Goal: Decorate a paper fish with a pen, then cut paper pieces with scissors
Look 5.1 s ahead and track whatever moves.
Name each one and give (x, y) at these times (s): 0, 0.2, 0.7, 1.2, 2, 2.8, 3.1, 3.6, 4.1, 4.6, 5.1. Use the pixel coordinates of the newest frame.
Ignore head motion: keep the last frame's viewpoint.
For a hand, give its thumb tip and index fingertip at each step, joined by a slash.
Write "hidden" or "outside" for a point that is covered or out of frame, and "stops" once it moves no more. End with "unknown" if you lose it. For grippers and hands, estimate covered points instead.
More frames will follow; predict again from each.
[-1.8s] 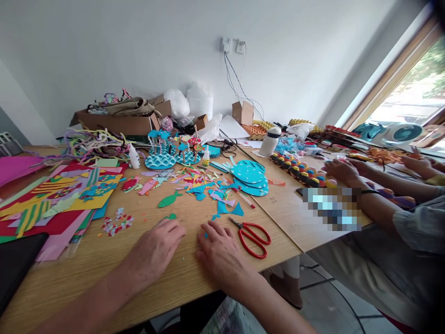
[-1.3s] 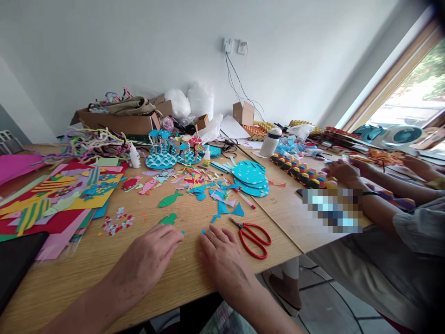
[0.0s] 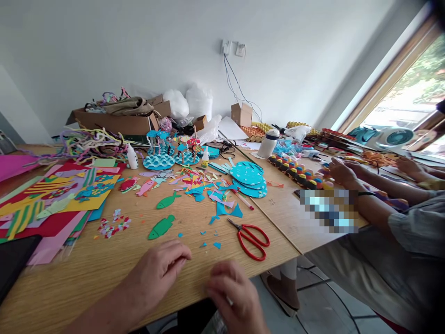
red-handled scissors: (250, 238) (250, 238) (247, 238) (249, 240) (230, 267) (228, 266) (230, 267) (229, 264) stops
small blue paper piece: hidden (207, 243) (203, 237) (202, 231) (215, 229) (215, 231) (216, 231) (211, 227) stops
left hand: (184, 257)/(193, 265) (203, 247)/(209, 248) (205, 240)/(202, 247) (204, 232)/(201, 238) (218, 228)/(216, 232) (217, 229)/(215, 233) (217, 230)/(215, 233) (216, 226)/(211, 229) (219, 229)/(215, 231) (220, 231)/(216, 233) (218, 229)/(213, 229)
right hand: (209, 282)/(203, 286) (211, 240)/(210, 249) (246, 234)/(244, 234) (257, 247)/(248, 245) (217, 256)/(228, 266) (216, 256)/(229, 267) (216, 255)/(230, 268) (215, 254)/(228, 267) (215, 257)/(225, 267) (215, 258)/(232, 269) (217, 259)/(233, 269)

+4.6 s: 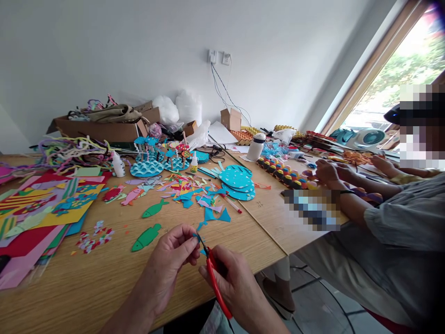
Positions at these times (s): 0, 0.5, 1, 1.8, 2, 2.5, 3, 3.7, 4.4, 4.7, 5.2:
red-handled scissors: (213, 274) (215, 271) (211, 237) (211, 271) (209, 274) (212, 274) (213, 272) (211, 271) (216, 271) stops
small blue paper piece: (197, 238) (196, 236) (203, 246) (192, 232) (193, 234) (197, 238) stops
left hand: (202, 238)/(199, 240) (201, 235)/(196, 236) (206, 246)/(201, 254) (196, 233)/(194, 238) (196, 238)/(194, 242) (201, 239)/(198, 244) (201, 236)/(198, 242) stops
right hand: (199, 266)/(216, 276) (202, 266)/(218, 277) (204, 244)/(206, 240) (200, 267)/(213, 273) (199, 262)/(209, 268) (206, 266)/(216, 271) (207, 266)/(218, 272) (199, 261)/(212, 270) (206, 264)/(220, 272) stops

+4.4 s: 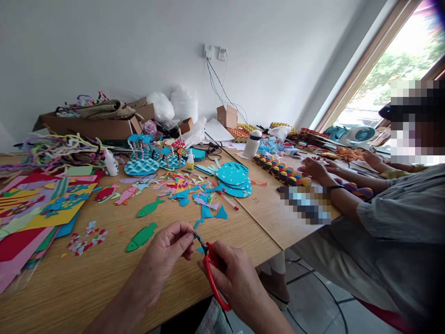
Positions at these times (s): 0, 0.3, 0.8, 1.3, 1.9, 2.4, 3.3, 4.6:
red-handled scissors: (212, 269) (212, 268) (213, 270) (213, 270) (212, 273) (212, 270) (214, 271) (234, 244)
small blue paper piece: (195, 235) (196, 235) (195, 234) (193, 233) (194, 238) (193, 236) (193, 235) (160, 245)
left hand: (198, 234)/(197, 239) (199, 234)/(198, 237) (198, 234)/(196, 239) (195, 232)/(192, 236) (197, 237)/(196, 243) (196, 235)/(193, 239) (197, 234)/(194, 239) (156, 245)/(157, 250)
right hand: (202, 262)/(216, 270) (203, 261)/(216, 270) (203, 262)/(218, 270) (202, 263)/(217, 271) (201, 265)/(215, 274) (201, 263)/(215, 274) (202, 267)/(218, 276) (232, 237)/(236, 247)

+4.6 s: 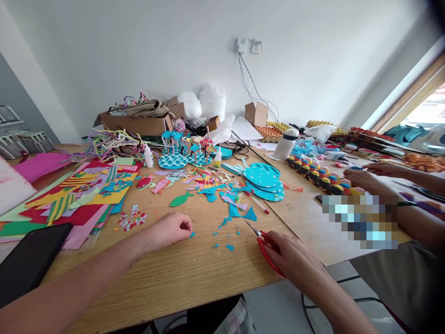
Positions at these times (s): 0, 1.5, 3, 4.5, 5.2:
red-handled scissors: (265, 248) (267, 255) (237, 174) (235, 183) (238, 181)
left hand: (188, 234)/(189, 239) (225, 241)/(232, 247) (261, 274)/(256, 274) (234, 233)/(235, 238) (212, 179)/(212, 176)
right hand: (263, 241)/(267, 252) (266, 252)/(268, 259) (234, 177)/(235, 176) (232, 181)/(232, 181) (230, 178)/(234, 181)

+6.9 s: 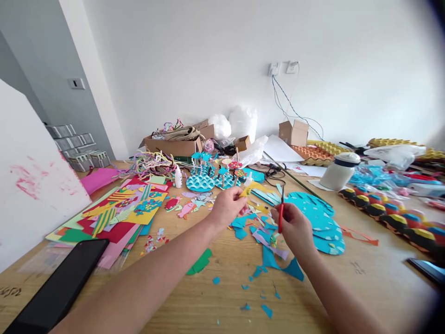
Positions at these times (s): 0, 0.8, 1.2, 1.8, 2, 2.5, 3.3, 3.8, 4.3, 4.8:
red-handled scissors: (281, 212) (260, 271) (255, 275) outside outside outside outside outside outside outside
yellow paper scrap: (248, 189) (213, 285) (210, 288) (253, 270) (274, 279) (287, 294) (255, 266) (278, 296) (275, 298) (255, 282)
left hand: (246, 199)/(248, 202) (214, 277)/(204, 283) (210, 284)/(199, 288) (254, 284)/(236, 288) (271, 293)/(255, 298) (296, 307)/(281, 310) (272, 277)/(261, 275) (295, 311)/(283, 304) (293, 311)/(281, 304) (274, 295)/(260, 288)
right hand: (270, 210)/(274, 210) (253, 271)/(258, 277) (251, 277)/(255, 282) outside outside (298, 332)/outside outside outside outside outside

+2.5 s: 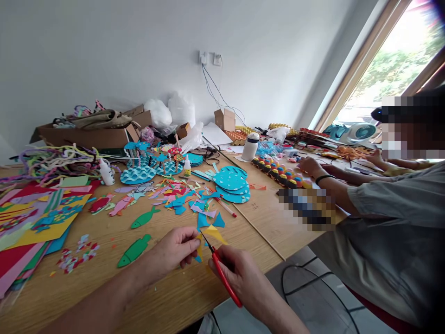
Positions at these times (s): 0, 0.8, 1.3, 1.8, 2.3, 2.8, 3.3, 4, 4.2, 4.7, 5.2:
red-handled scissors: (220, 269) (228, 288) (225, 282) (228, 277) (205, 293) (196, 285) (200, 288) (202, 288) (202, 288) (203, 291) (205, 294)
yellow paper scrap: (205, 238) (180, 228) (197, 242) (197, 244) (178, 240) (179, 243) (182, 243) (183, 242) (183, 241) (187, 248) (188, 251)
left hand: (207, 242)/(201, 251) (191, 230)/(185, 233) (205, 245)/(200, 245) (205, 246)/(201, 247) (189, 241)/(183, 242) (187, 244)/(184, 245) (189, 246)/(185, 246) (182, 245)/(179, 244) (185, 247)/(183, 249) (190, 251)/(189, 256) (186, 249)/(185, 255)
right hand: (212, 259)/(219, 275) (216, 272)/(223, 298) (214, 268)/(219, 292) (216, 265)/(225, 287) (193, 282)/(202, 290) (188, 271)/(197, 284) (191, 272)/(203, 287) (193, 276)/(205, 292) (192, 276)/(204, 293) (193, 277)/(206, 294) (196, 281)/(209, 298)

